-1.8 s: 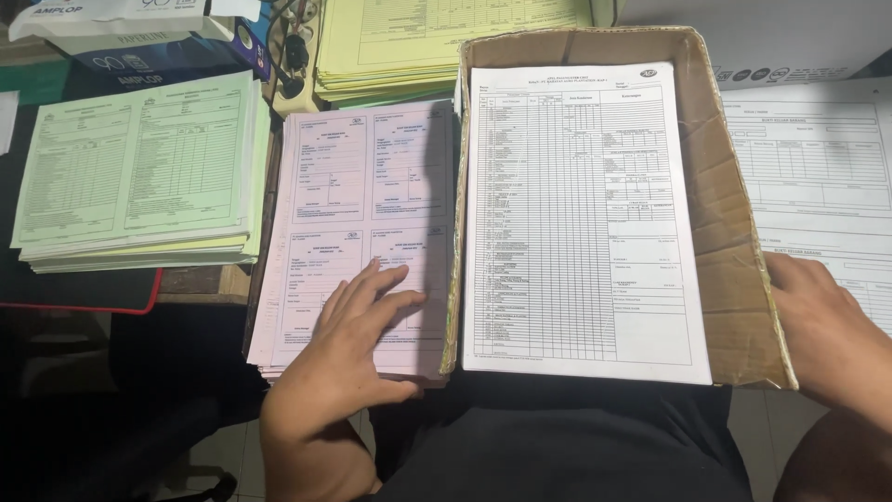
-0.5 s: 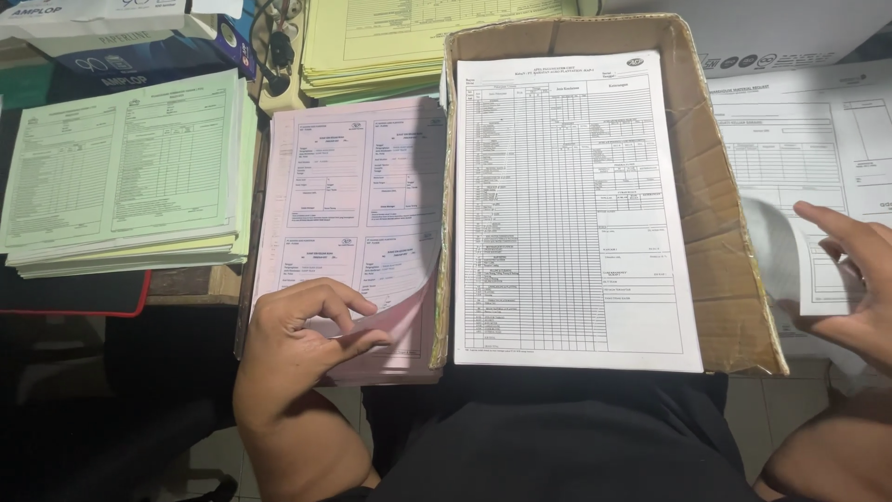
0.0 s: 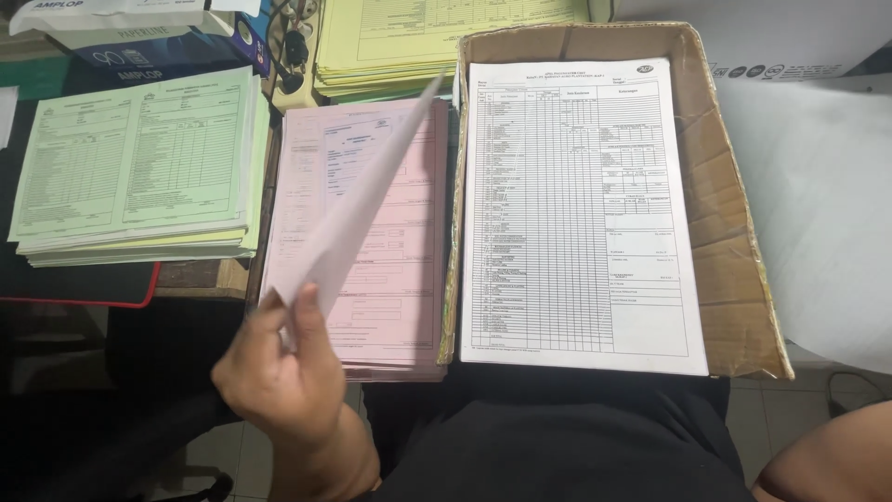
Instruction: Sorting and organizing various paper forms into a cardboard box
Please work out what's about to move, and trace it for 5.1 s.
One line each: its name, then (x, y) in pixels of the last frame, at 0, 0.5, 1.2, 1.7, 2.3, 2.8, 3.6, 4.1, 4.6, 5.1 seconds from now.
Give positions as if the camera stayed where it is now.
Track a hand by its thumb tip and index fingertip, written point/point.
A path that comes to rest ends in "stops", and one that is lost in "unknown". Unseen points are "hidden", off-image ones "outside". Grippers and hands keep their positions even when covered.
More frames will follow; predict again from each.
pink four-panel form: (351, 209) (534, 205) (536, 281) (482, 325) (482, 325) hidden hidden hidden hidden hidden
white form with round logo: (786, 194) (730, 173) (623, 163) (589, 202) (582, 215) stops
left hand: (305, 290)/(298, 306) (601, 394)/(628, 356) (551, 382)/(568, 377) (598, 449)/(620, 420) outside (476, 373)/(442, 340) (511, 372)/(453, 330) (451, 383)/(413, 329) (437, 319)/(408, 261) (426, 304)/(409, 266)

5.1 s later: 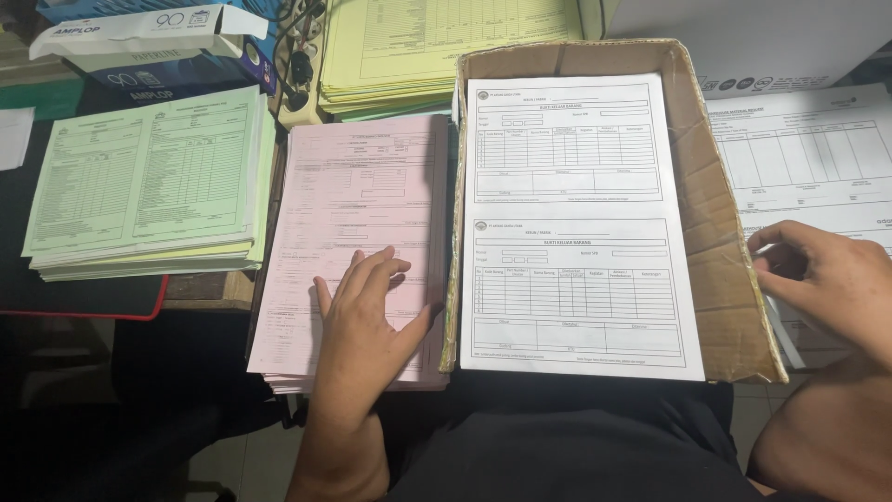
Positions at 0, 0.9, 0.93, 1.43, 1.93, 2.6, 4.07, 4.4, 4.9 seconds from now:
pink form with faint print: (348, 243) (343, 251) (342, 252) (341, 259) (338, 261) (347, 258) (459, 262) (557, 241) (507, 326)
white Adaro material request form: (806, 206) (806, 209) (805, 209) (798, 207) (803, 215) (810, 219) (817, 257) (812, 187) (620, 197)
left hand: (427, 311)/(410, 274) (434, 303)/(403, 269) (433, 303)/(404, 270) (425, 332)/(403, 285) (390, 403)/(381, 338) (354, 370)/(370, 338) (490, 406)/(504, 381) (592, 382)/(635, 353) (575, 402)/(601, 382)
right hand: (759, 266)/(753, 257) (776, 253)/(773, 249) (777, 253)/(773, 250) (767, 258)/(778, 238) (763, 275)/(775, 248) (831, 262)/(826, 264) (821, 296)/(815, 270) (840, 315)/(841, 291) (672, 365)/(640, 345)

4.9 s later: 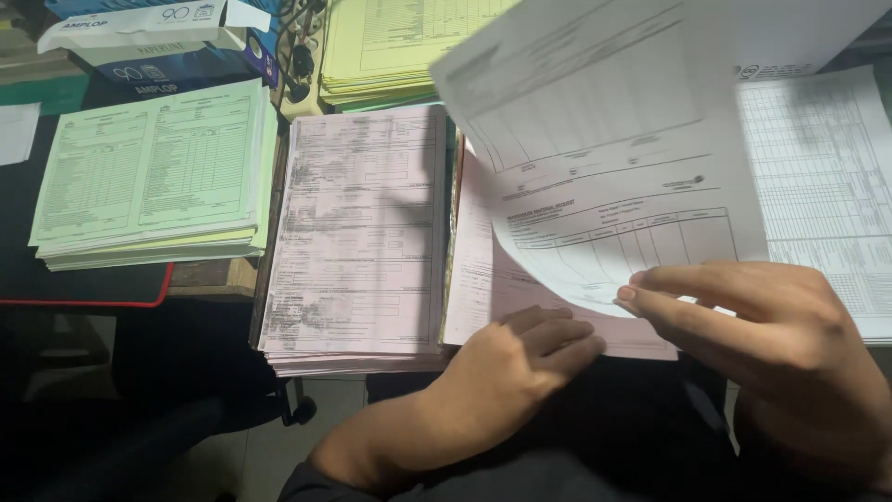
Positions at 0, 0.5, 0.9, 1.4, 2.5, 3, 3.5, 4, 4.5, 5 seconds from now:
cardboard box: (599, 202) (599, 202) (599, 202) (588, 191) (584, 192) (584, 193) (586, 196) (589, 196) stops
pink form with faint print: (509, 286) (491, 297) hidden hidden hidden hidden hidden hidden hidden hidden
white Adaro material request form: (613, 167) (582, 185) (571, 201) stops
left hand: (574, 362)/(599, 341) (638, 382)/(671, 348) (566, 489)/(610, 483) (461, 304)/(447, 229) (490, 314)/(485, 201) (456, 310)/(475, 193) (455, 310)/(477, 195) (458, 313)/(474, 192) (454, 317)/(464, 201) (447, 323)/(456, 206)
right hand: (665, 315)/(635, 296) (624, 332)/(594, 292) (612, 404)/(572, 348) (740, 217)/(708, 185) (703, 246)/(696, 164) stops

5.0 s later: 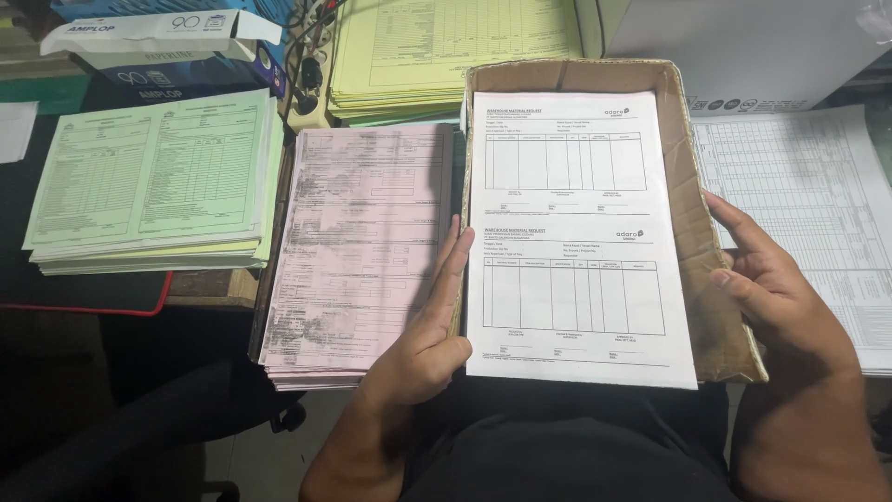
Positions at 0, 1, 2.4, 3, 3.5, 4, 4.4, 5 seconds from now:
white form with dense grid: (806, 234) (806, 234) (806, 234) (806, 234) (806, 234) (806, 234) (806, 234) (801, 200)
left hand: (459, 347)/(472, 231) (466, 350)/(477, 242) (449, 338)/(426, 283) (427, 334)/(436, 271) (455, 300)/(435, 254) (408, 327)/(432, 254) (413, 320)/(436, 252) (430, 320)/(435, 260)
right hand: (714, 273)/(699, 194) (720, 280)/(689, 212) (743, 275)/(753, 273) (737, 266)/(738, 242) (711, 261)/(717, 273) (707, 274)/(699, 275) (708, 280)/(706, 286) (730, 260)/(742, 219)

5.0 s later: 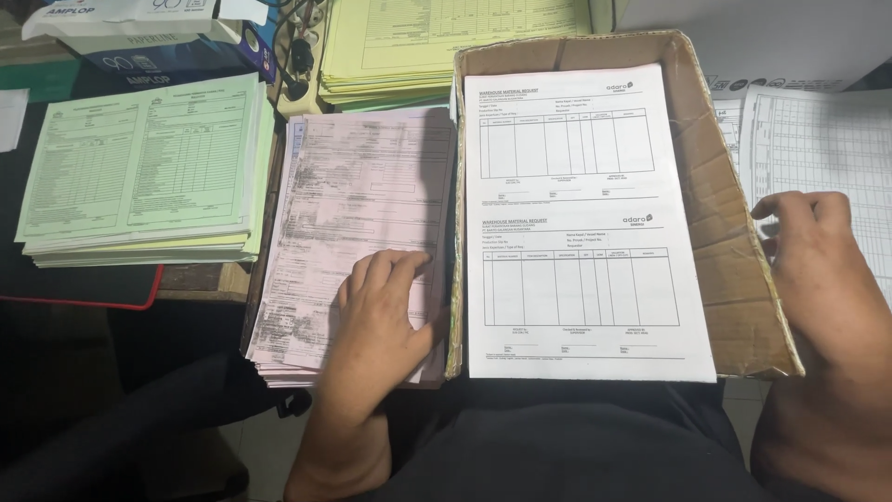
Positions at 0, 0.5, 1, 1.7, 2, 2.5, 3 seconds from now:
pink form with black smudges: (351, 240) (355, 245) (359, 251) (359, 248) (352, 247) (356, 252) (368, 224)
white form with dense grid: (825, 195) (826, 208) (829, 211) (826, 218) (809, 214) (816, 211) (799, 222)
left hand: (419, 321)/(425, 259) (419, 318)/(425, 270) (436, 357)/(441, 252) (430, 319)/(425, 269) (413, 374)/(413, 319) (361, 375)/(393, 330) (364, 304)/(372, 282)
right hand: (743, 260)/(758, 215) (744, 260)/(755, 229) (743, 258)/(758, 228) (756, 282)/(754, 261) (750, 276)/(765, 253) (784, 247)/(784, 228) (743, 348)/(744, 296)

